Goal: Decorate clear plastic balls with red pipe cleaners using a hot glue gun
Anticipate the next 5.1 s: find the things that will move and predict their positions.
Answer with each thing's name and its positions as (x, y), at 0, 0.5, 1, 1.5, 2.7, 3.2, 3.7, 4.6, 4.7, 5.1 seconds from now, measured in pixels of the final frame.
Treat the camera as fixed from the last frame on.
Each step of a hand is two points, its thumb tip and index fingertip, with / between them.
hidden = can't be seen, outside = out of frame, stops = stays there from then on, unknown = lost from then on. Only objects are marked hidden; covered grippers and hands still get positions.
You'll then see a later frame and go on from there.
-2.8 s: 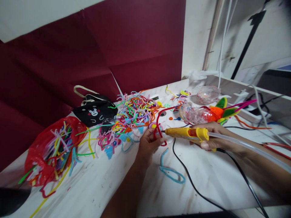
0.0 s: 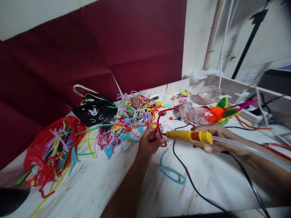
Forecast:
yellow hot glue gun: (193, 137) (193, 135) (193, 135) (193, 138) hidden (198, 138) (197, 133) (180, 151) stops
clear plastic ball with red pipe cleaner: (160, 131) (160, 132) (160, 132) (161, 133) (160, 132) (160, 132) (157, 129) (156, 127) (156, 128) (157, 130)
left hand: (168, 138)/(159, 133) (167, 139)/(159, 133) (167, 139)/(159, 133) (168, 139)/(160, 134) (167, 138)/(158, 134) (167, 139)/(158, 133) (159, 134)/(155, 130) (160, 133)/(151, 129) (162, 134)/(152, 130) (162, 135)/(153, 130)
right hand: (203, 151)/(196, 147) (203, 149)/(196, 146) (202, 149)/(193, 143) (202, 153)/(191, 143) unknown

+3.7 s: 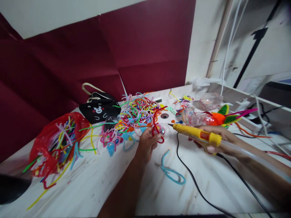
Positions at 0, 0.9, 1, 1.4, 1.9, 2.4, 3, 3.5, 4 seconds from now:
yellow hot glue gun: (199, 135) (182, 152) stops
left hand: (163, 134)/(158, 130) (164, 134)/(154, 129) (165, 134)/(155, 130) (165, 135)/(157, 130) (165, 135)/(156, 130) (165, 136)/(156, 131) (164, 135)/(156, 131) (159, 130)/(153, 133) (158, 131)/(152, 134)
right hand: (205, 149)/(192, 141) (160, 125)/(165, 124) (153, 122)/(162, 122) (153, 124)/(163, 123) (155, 122)/(166, 123) (155, 124)/(163, 124) (154, 123)/(164, 125) (154, 124)/(162, 126) (152, 125)/(160, 128)

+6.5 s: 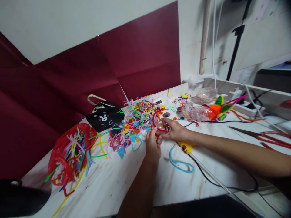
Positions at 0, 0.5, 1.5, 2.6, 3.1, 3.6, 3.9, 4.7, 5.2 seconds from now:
clear plastic ball with red pipe cleaner: (162, 127) (163, 124) (164, 124) (166, 124) (166, 116) (177, 102) (177, 101) (179, 98) (179, 101)
left hand: (158, 126)/(155, 132) (161, 126)/(157, 133) (165, 128)/(161, 133) (163, 127)/(164, 129) (165, 120)/(164, 123) (180, 101)/(174, 107) (182, 98)/(174, 106) (173, 101)/(168, 96) (171, 104)/(177, 100)
right hand: (160, 137)/(158, 121) (165, 135)/(158, 121) (163, 131)/(159, 124) (167, 128)/(163, 121) (167, 120)/(163, 111) (179, 105)/(173, 93) (178, 104)/(173, 93) (179, 102)/(177, 89) (179, 105)/(176, 91)

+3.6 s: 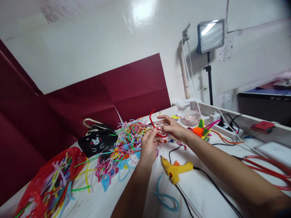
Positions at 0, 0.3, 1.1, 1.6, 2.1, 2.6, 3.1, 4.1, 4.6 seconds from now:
left hand: (159, 128)/(157, 132) (160, 126)/(157, 131) (154, 127)/(151, 123) (154, 131)/(159, 126) (155, 131)/(158, 130) (156, 131)/(159, 132) (155, 130)/(158, 129) (153, 130)/(155, 130) (153, 130)/(156, 129)

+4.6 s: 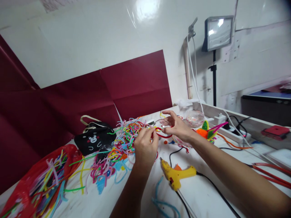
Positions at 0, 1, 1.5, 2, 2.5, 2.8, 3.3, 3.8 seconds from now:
left hand: (153, 131)/(157, 129) (153, 130)/(155, 129) (150, 131)/(154, 131) (152, 131)/(153, 132) (159, 130)/(149, 131) (159, 131)/(152, 129) (158, 130)/(155, 131) (158, 130)/(156, 132)

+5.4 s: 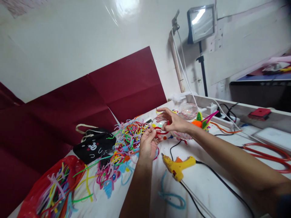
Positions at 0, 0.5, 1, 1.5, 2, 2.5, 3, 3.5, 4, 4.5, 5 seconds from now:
clear plastic ball with red pipe cleaner: (161, 125) (160, 126) (160, 126) (161, 125) (160, 127) (160, 128) (159, 127) (158, 127) (158, 126) (157, 127) (155, 127)
left hand: (159, 128)/(154, 132) (156, 129)/(151, 133) (155, 130)/(151, 133) (156, 130)/(151, 132) (155, 130)/(152, 133) (155, 130)/(152, 133) (155, 130)/(151, 132) (153, 130)/(149, 133) (153, 131)/(149, 133) (151, 131)/(148, 132) (148, 132)/(147, 132)
right hand: (162, 131)/(158, 113) (159, 132)/(157, 114) (158, 133)/(157, 114) (158, 132)/(157, 114) (158, 132)/(158, 116) (157, 132)/(158, 117) (159, 125)/(158, 116) (162, 125)/(159, 117) (162, 124)/(160, 116) (162, 123)/(160, 117) (157, 127)/(158, 123)

